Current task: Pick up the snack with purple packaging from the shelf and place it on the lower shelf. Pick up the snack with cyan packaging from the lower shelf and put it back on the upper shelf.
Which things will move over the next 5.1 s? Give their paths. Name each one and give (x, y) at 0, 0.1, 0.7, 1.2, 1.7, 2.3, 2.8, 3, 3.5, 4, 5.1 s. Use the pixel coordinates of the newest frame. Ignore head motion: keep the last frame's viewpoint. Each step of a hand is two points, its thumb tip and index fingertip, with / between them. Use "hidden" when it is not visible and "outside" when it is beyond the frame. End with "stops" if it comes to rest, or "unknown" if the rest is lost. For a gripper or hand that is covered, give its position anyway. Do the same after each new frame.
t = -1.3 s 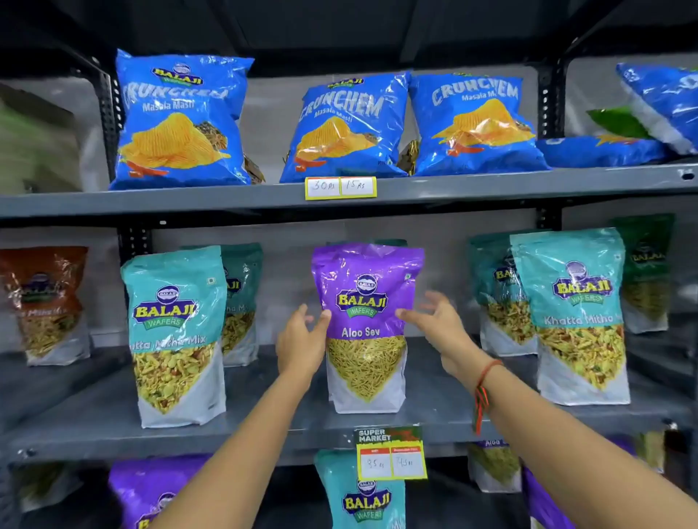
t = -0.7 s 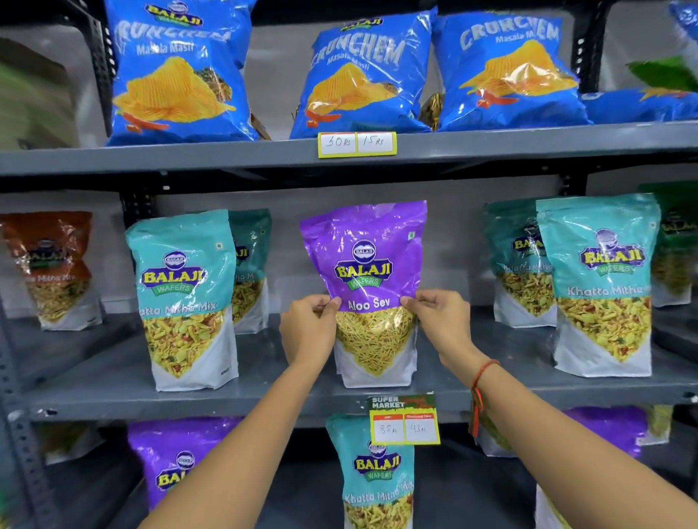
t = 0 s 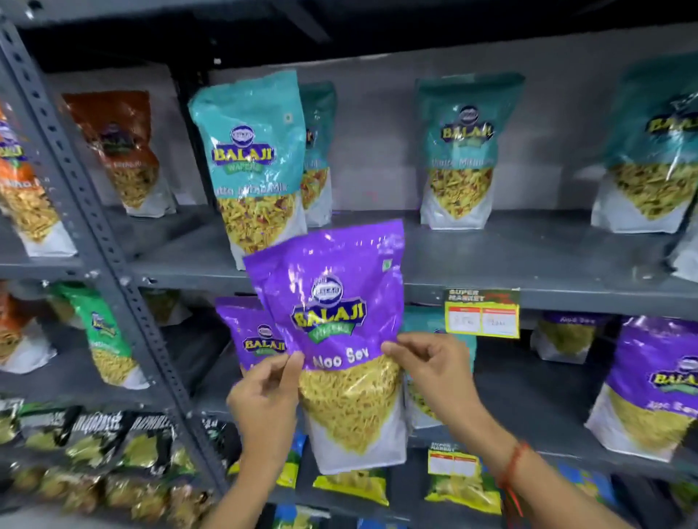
purple Aloo Sev snack pouch: (341, 349) (338, 372) (346, 365) (352, 364) stops
cyan Khatta Mitha snack pouch: (434, 360) (434, 360) (434, 360) (434, 360) (439, 366) (469, 418) (478, 274) (460, 192) (451, 188) (449, 188) (481, 185)
left hand: (298, 357)/(303, 365) (296, 385)/(300, 390) (318, 364)/(319, 374) (352, 371)/(346, 364) (412, 364)/(407, 365) (427, 413)/(428, 416) (408, 256)/(413, 261) (397, 165)/(402, 174) (404, 162)/(405, 167) (431, 220)/(399, 194) (478, 264)/(443, 227)
right hand: (383, 347)/(384, 359) (374, 370)/(387, 393) (370, 373)/(377, 385) (403, 385)/(407, 380) (468, 364)/(465, 362) (508, 413)/(509, 431) (542, 256)/(533, 266) (525, 168)/(528, 194) (500, 166)/(496, 183) (477, 219)/(486, 195) (491, 267)/(504, 220)

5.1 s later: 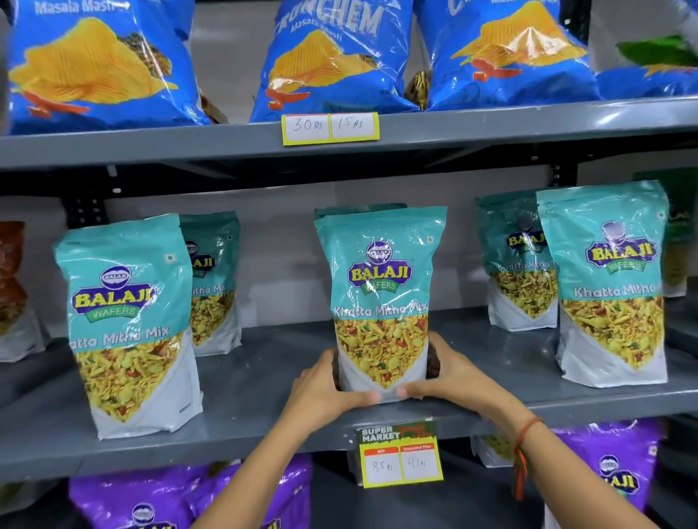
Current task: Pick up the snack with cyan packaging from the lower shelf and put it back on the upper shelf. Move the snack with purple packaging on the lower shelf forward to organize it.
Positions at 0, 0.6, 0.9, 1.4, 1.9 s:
purple Aloo Sev snack pouch: (278, 496) (278, 496) (278, 496) outside (325, 509)
left hand: (383, 398)/(350, 353) (241, 446)/(216, 418) outside outside outside
right hand: (399, 397)/(406, 340) (337, 441)/(359, 397) outside/(319, 513) outside outside

